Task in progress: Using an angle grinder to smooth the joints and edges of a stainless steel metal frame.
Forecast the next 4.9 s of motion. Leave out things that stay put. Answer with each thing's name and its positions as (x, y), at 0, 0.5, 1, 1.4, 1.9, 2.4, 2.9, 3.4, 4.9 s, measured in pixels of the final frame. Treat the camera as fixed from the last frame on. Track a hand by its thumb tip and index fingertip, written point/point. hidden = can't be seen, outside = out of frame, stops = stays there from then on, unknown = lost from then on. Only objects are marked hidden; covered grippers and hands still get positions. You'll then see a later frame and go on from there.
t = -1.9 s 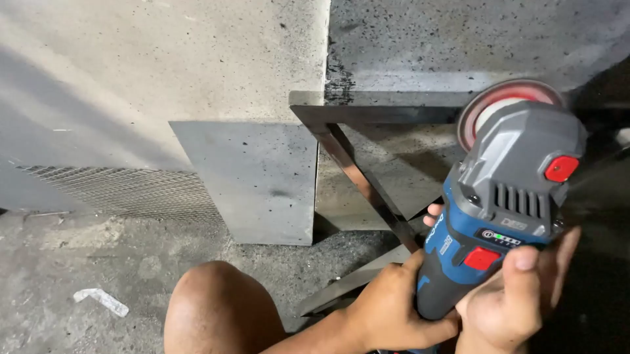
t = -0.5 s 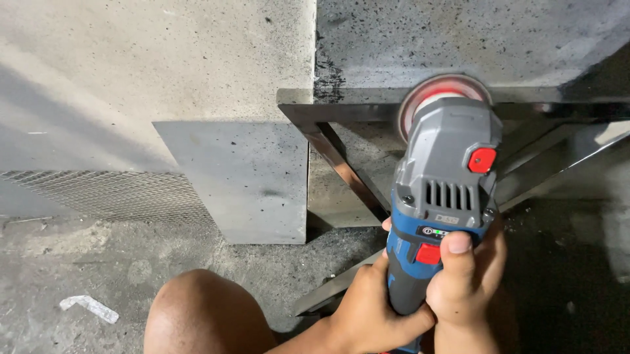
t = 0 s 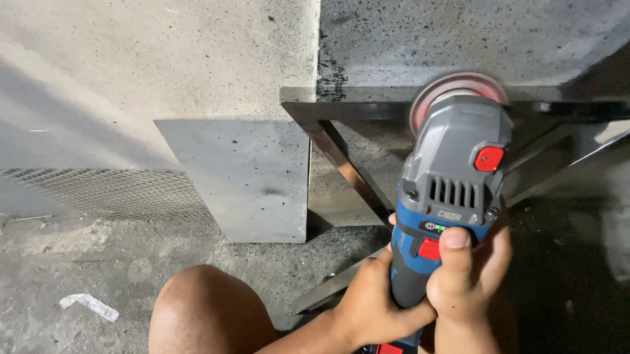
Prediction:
blue and gray angle grinder: (448, 197) (411, 196) (450, 193) (411, 195) (406, 194) (484, 201) (462, 198) (456, 197) (418, 198)
left hand: (428, 304)/(422, 258) (421, 292)/(408, 249) (425, 299)/(420, 253) (422, 289)/(409, 248) (423, 285)/(407, 245) (429, 305)/(421, 261) (429, 300)/(424, 260) (429, 295)/(421, 257) (425, 288)/(412, 250)
right hand: (452, 233)/(469, 184) (428, 228)/(427, 169) (455, 225)/(469, 173) (429, 225)/(429, 172) (425, 224)/(426, 163) (503, 232)/(545, 166) (473, 229)/(523, 168) (466, 228)/(511, 163) (434, 228)/(469, 150)

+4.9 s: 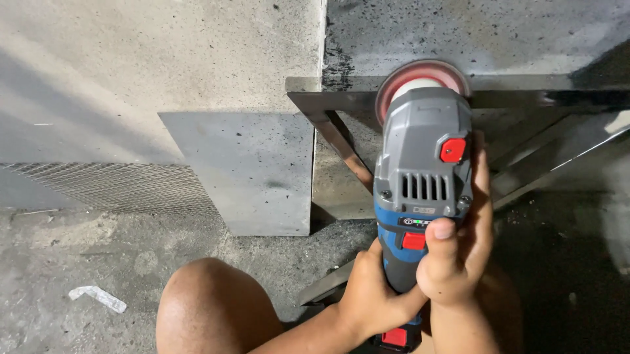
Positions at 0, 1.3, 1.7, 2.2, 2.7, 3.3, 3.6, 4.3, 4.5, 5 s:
blue and gray angle grinder: (420, 192) (421, 187) (448, 188) (436, 190) (503, 194) (476, 195) (479, 193) (459, 190) (462, 190) (433, 192)
left hand: (427, 281)/(415, 244) (421, 280)/(409, 243) (427, 285)/(416, 247) (429, 282)/(419, 243) (444, 291)/(433, 249) (444, 288)/(431, 252) (441, 287)/(432, 247) (436, 284)/(427, 246) (435, 285)/(423, 250) (432, 281)/(421, 242)
right hand: (438, 221)/(473, 142) (438, 217)/(457, 163) (466, 219)/(485, 165) (453, 221)/(474, 165) (516, 229)/(531, 181) (494, 227)/(515, 175) (495, 225)/(513, 175) (475, 222)/(493, 171) (477, 222)/(493, 172) (450, 225)/(469, 171)

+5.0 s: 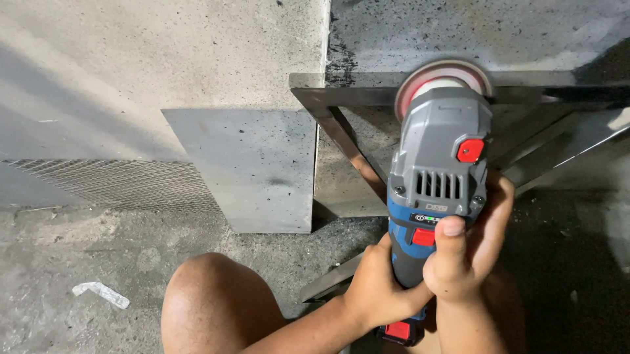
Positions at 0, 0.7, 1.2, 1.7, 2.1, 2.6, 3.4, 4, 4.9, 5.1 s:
blue and gray angle grinder: (434, 190) (471, 194) (467, 187) (439, 183) (426, 181) (463, 181) (443, 182) (452, 186) (478, 184) (476, 185)
left hand: (433, 279)/(422, 240) (434, 290)/(422, 249) (432, 286)/(417, 247) (419, 276)/(411, 237) (418, 276)/(405, 239) (431, 280)/(415, 245) (428, 276)/(412, 240) (431, 279)/(419, 239) (442, 280)/(423, 248) (443, 281)/(424, 247)
right hand: (451, 223)/(470, 169) (409, 230)/(502, 184) (413, 219)/(499, 177) (393, 219)/(475, 166) (385, 219)/(462, 161) (412, 215)/(495, 166) (398, 219)/(472, 167) (406, 222)/(485, 169) (427, 216)/(511, 169) (425, 217)/(508, 171)

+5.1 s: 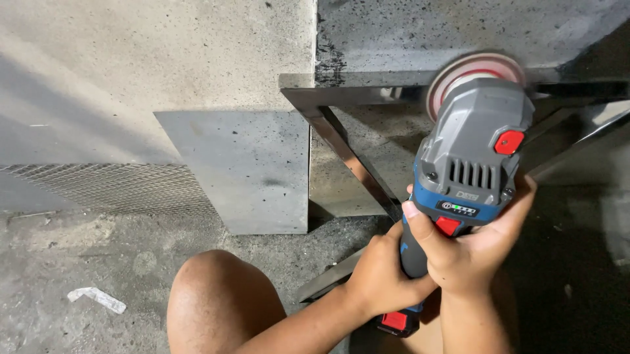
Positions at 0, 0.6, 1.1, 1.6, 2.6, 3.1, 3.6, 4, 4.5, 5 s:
blue and gray angle grinder: (465, 179) (496, 195) (478, 185) (452, 185) (458, 184) (455, 186) (473, 184) (468, 182) (454, 184) (463, 179)
right hand: (415, 211)/(494, 164) (442, 219)/(541, 181) (430, 210)/(545, 149) (405, 215)/(513, 143) (411, 212)/(519, 140) (409, 214)/(520, 143) (423, 210)/(542, 147) (419, 208)/(534, 144) (408, 212)/(514, 140) (416, 206)/(530, 139)

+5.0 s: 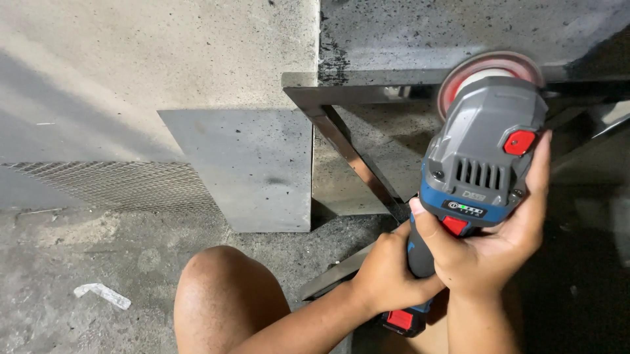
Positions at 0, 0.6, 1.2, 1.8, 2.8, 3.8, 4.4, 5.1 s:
blue and gray angle grinder: (471, 180) (512, 185) (491, 180) (492, 178) (521, 188) (573, 206) (520, 197) (477, 186)
left hand: (442, 276)/(429, 241) (449, 278)/(434, 239) (450, 276)/(437, 239) (457, 277)/(441, 239) (451, 285)/(428, 251) (514, 330)/(495, 260) (483, 289)/(471, 232) (462, 274)/(449, 225)
right hand: (423, 206)/(542, 139) (456, 204)/(591, 152) (440, 205)/(569, 144) (438, 205)/(564, 134) (468, 216)/(580, 160) (516, 242)/(624, 214) (470, 245)/(510, 179) (460, 208)/(493, 160)

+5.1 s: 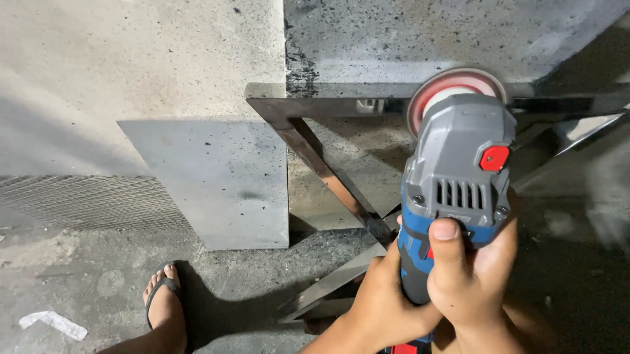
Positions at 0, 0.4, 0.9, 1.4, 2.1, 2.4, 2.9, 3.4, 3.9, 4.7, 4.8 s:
blue and gray angle grinder: (454, 201) (407, 191) (454, 195) (455, 196) (488, 199) (480, 198) (461, 200) (480, 198) (428, 198) (440, 203) (438, 202)
left hand: (442, 295)/(427, 242) (422, 280)/(407, 236) (442, 285)/(427, 234) (443, 287)/(433, 238) (455, 286)/(443, 230) (454, 285)/(441, 234) (452, 283)/(436, 225) (454, 286)/(437, 231) (429, 282)/(414, 231) (428, 287)/(412, 233) (428, 287)/(414, 230)
right hand: (437, 226)/(469, 173) (402, 219)/(423, 156) (445, 222)/(462, 171) (437, 221)/(472, 174) (484, 220)/(496, 180) (470, 220)/(491, 180) (451, 226)/(473, 169) (459, 221)/(494, 179) (413, 225)/(446, 165) (423, 228)/(454, 178) (422, 228)/(451, 178)

